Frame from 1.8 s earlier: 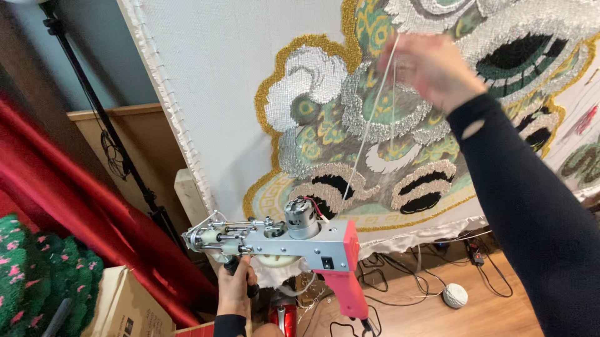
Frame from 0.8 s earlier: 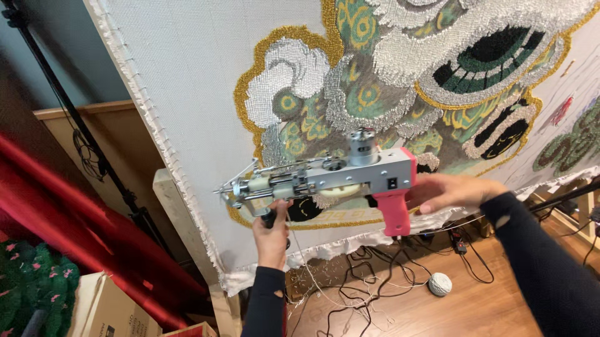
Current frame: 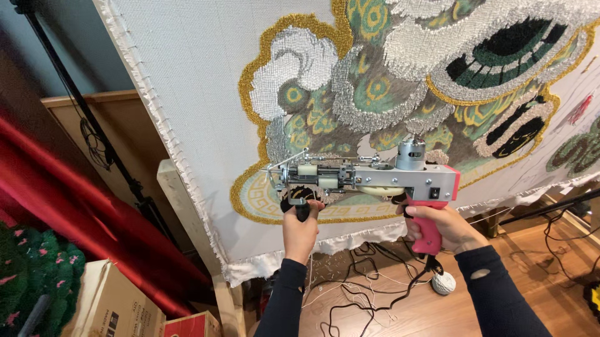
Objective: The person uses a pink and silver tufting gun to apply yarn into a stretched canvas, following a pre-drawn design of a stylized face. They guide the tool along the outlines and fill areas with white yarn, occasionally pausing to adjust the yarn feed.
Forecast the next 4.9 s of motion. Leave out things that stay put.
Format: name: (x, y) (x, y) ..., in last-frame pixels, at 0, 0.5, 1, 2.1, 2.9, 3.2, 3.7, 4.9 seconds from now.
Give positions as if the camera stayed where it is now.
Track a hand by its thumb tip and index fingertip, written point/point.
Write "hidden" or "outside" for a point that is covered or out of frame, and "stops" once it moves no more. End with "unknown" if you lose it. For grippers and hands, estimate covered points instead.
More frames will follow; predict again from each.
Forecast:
pink and silver tufting gun: (386, 182) (392, 183) (396, 169) (390, 163) (357, 158) (358, 157) (360, 153) (392, 162)
white yarn strand: (312, 257) (316, 251) (320, 232) (316, 228) (311, 211) (309, 200) (315, 197) (315, 223)
left hand: (316, 202)/(321, 207) (326, 194)/(321, 196) (329, 171)/(325, 171) (323, 166)/(324, 165) (302, 151)/(301, 158) (302, 146)/(300, 153) (301, 143)/(298, 150) (329, 156)/(329, 161)
right hand: (410, 211)/(402, 211) (412, 220)/(405, 219) (408, 208)/(401, 208) (396, 202)/(393, 202) (350, 194)/(355, 199) (351, 192)/(355, 196) (352, 189)/(354, 190) (399, 211)/(390, 204)

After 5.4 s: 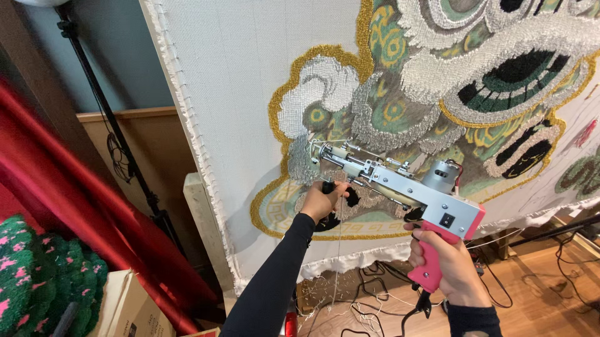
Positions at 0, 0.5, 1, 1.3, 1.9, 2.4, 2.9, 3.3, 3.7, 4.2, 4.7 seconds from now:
pink and silver tufting gun: (405, 188) (401, 182) (389, 180) (376, 176) (379, 170) (397, 175) (420, 182) (410, 185) (404, 176) (380, 172) (377, 171)
white yarn strand: (338, 243) (330, 240) (331, 235) (328, 230) (338, 191) (333, 227) (346, 236) (338, 241) (335, 238) (329, 225) (322, 217)
left hand: (346, 183)/(347, 186) (341, 185)/(341, 188) (335, 174)/(334, 177) (330, 168)/(331, 172) (330, 160)/(329, 159) (343, 167)/(340, 164) (354, 179)/(354, 181) (349, 183)/(348, 186) (344, 176)/(343, 177) (331, 163)/(329, 164) (330, 158)/(327, 159)
right hand: (418, 233)/(408, 228) (408, 224)/(399, 220) (389, 216)/(386, 211) (376, 210)/(376, 209) (378, 205)/(377, 204) (401, 214)/(393, 207) (429, 227)/(417, 219) (419, 228)/(409, 221) (407, 213)/(399, 209) (377, 206)/(376, 205) (378, 207)/(374, 205)

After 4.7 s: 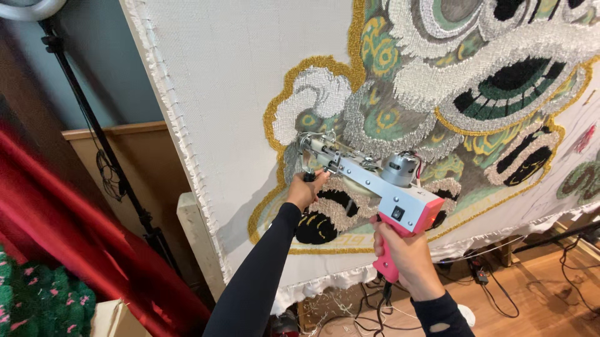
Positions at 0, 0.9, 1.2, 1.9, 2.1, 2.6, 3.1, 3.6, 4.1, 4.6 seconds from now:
pink and silver tufting gun: (377, 185) (396, 189) (422, 197) (418, 198) (414, 195) (387, 185) (380, 184) (382, 184) (406, 189) (424, 198)
white yarn strand: (322, 234) (339, 245) (340, 255) (341, 259) (337, 255) (331, 244) (321, 235) (312, 234) (337, 247) (341, 257)
left hand: (328, 173)/(324, 173) (339, 185)/(338, 176) (355, 192)/(354, 195) (351, 198)/(350, 204) (349, 196)/(348, 201) (335, 180)/(333, 182) (324, 173)/(324, 179) (324, 172)/(324, 178) (346, 182)/(344, 182) (355, 195)/(353, 197)
right hand: (379, 225)/(376, 222) (404, 231)/(399, 227) (432, 241)/(420, 233) (428, 243)/(418, 236) (423, 237)/(413, 231) (392, 222)/(387, 219) (380, 222)/(377, 220) (380, 224)/(376, 221) (412, 234)/(404, 227) (432, 245)/(420, 238)

